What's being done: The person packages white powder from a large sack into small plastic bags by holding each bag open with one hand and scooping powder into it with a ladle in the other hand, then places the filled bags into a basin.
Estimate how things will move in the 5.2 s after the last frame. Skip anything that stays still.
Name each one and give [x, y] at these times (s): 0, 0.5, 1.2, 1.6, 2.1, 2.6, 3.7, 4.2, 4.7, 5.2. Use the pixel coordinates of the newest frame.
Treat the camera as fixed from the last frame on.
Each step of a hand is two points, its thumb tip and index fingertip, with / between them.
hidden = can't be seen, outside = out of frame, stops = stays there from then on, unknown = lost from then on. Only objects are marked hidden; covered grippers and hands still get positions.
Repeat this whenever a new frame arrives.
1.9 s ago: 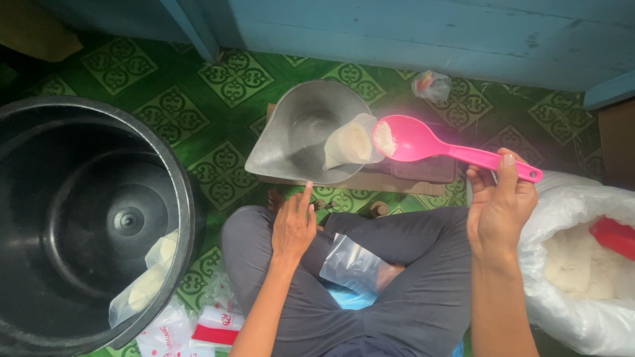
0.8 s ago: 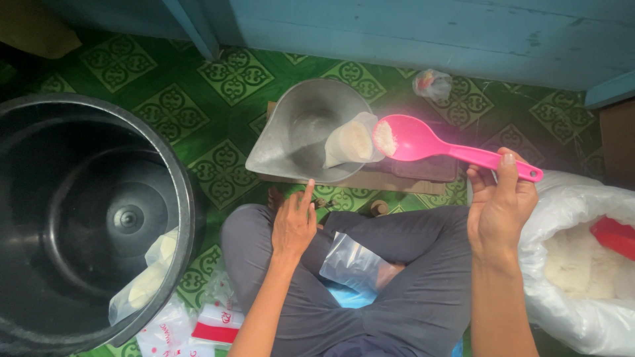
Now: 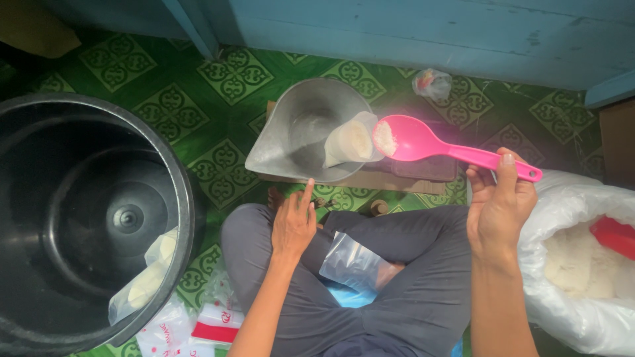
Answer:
pink plastic ladle: [442, 147] [443, 148] [437, 145] [434, 144] [431, 143] [432, 143] [478, 161] [609, 234] outside [594, 266]
left hand: [309, 205]/[309, 181] [310, 204]/[308, 181] [309, 204]/[308, 182] [309, 204]/[308, 182] [309, 204]/[308, 182] [308, 204]/[307, 182] [310, 205]/[309, 186] [323, 210]/[326, 195] [323, 209]/[323, 188] [322, 208]/[325, 187]
right hand: [508, 155]/[502, 152] [508, 155]/[503, 153] [499, 151]/[496, 149] [494, 150]/[489, 149] [490, 150]/[486, 150] [489, 149]/[486, 148] [559, 173]/[552, 173] outside outside [597, 277]/[596, 272]

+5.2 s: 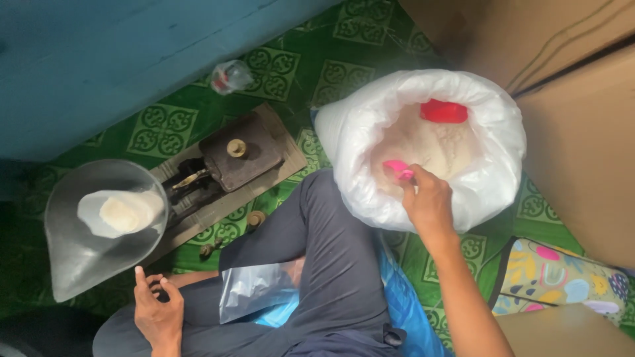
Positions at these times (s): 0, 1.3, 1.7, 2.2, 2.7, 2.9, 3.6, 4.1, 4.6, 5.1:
pink plastic ladle: [401, 172] [391, 183] stops
small plastic bag filled with white powder: [121, 212] [121, 212] [123, 209] [128, 210] [125, 209] [121, 210] [90, 234] outside outside outside
left hand: [159, 282]/[135, 270] [83, 287]/[48, 276] [86, 252]/[59, 242] [92, 246]/[79, 246] [90, 246]/[85, 253] [85, 248]/[83, 254] [50, 279]/[45, 285] outside outside outside
right hand: [405, 181]/[403, 176] [74, 215]/[60, 204] [56, 221]/[62, 200] [74, 219]/[77, 201] [84, 205]/[89, 199] [84, 204]/[92, 198] [41, 238]/[46, 230] outside outside outside

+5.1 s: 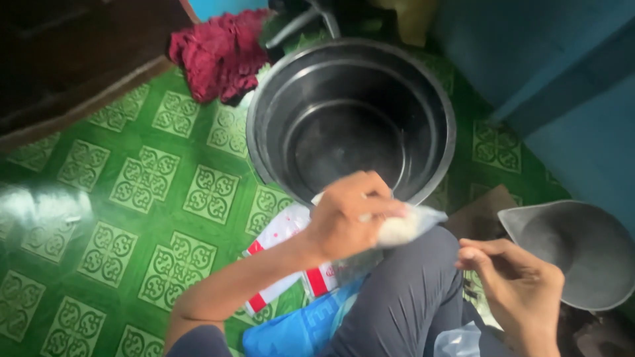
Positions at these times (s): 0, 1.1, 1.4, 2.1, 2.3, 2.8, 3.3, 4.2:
small plastic bag filled with white powder: [403, 226] [300, 176] [305, 182] stops
small clear plastic bag: [457, 342] [457, 342] [457, 342] [457, 342] [457, 342] [457, 342] [458, 350] outside
left hand: [390, 204]/[406, 213] [296, 161]/[300, 168] [293, 175]/[300, 177] [309, 167]/[316, 149] [353, 188]/[357, 181] outside/[475, 353] outside outside
right hand: [464, 247]/[462, 248] [408, 277]/[408, 279] [406, 273]/[406, 277] [417, 280]/[417, 280] [448, 292]/[444, 298] outside outside outside

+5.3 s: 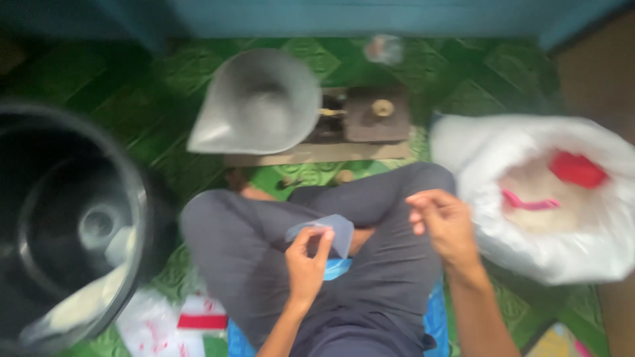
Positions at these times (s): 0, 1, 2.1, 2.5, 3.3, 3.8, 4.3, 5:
pink plastic ladle: [526, 204] [526, 204] [526, 204] [526, 204] [547, 209] [527, 187] [565, 198] outside
small clear plastic bag: [325, 234] [436, 216] [423, 195] [422, 203] [450, 217] [464, 210] [493, 205] [469, 196]
left hand: [328, 233]/[330, 233] [480, 206]/[469, 211] [425, 205]/[434, 218] [427, 219]/[452, 206] [475, 220]/[489, 206] [498, 210]/[507, 194] [524, 200]/[540, 182] [553, 192]/[557, 170]
right hand: [417, 197]/[409, 200] [619, 205]/outside [473, 204]/[460, 200] [475, 212]/[470, 204] [582, 233]/[575, 230] [547, 214]/[541, 203] [585, 208]/[580, 206] outside

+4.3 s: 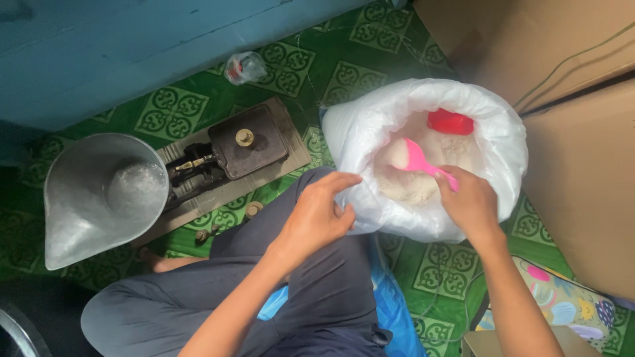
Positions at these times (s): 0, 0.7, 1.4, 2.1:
pink plastic ladle: [427, 167] [483, 173] [452, 170] [435, 171]
small clear plastic bag: [355, 206] [348, 199] [345, 193] [332, 186]
left hand: [348, 211]/[360, 185] [390, 181]/[394, 152] [391, 184]/[396, 154] [384, 188]/[388, 156]
right hand: [438, 175]/[439, 171] [512, 176]/[516, 169] [472, 171]/[470, 157] [446, 173]/[467, 172]

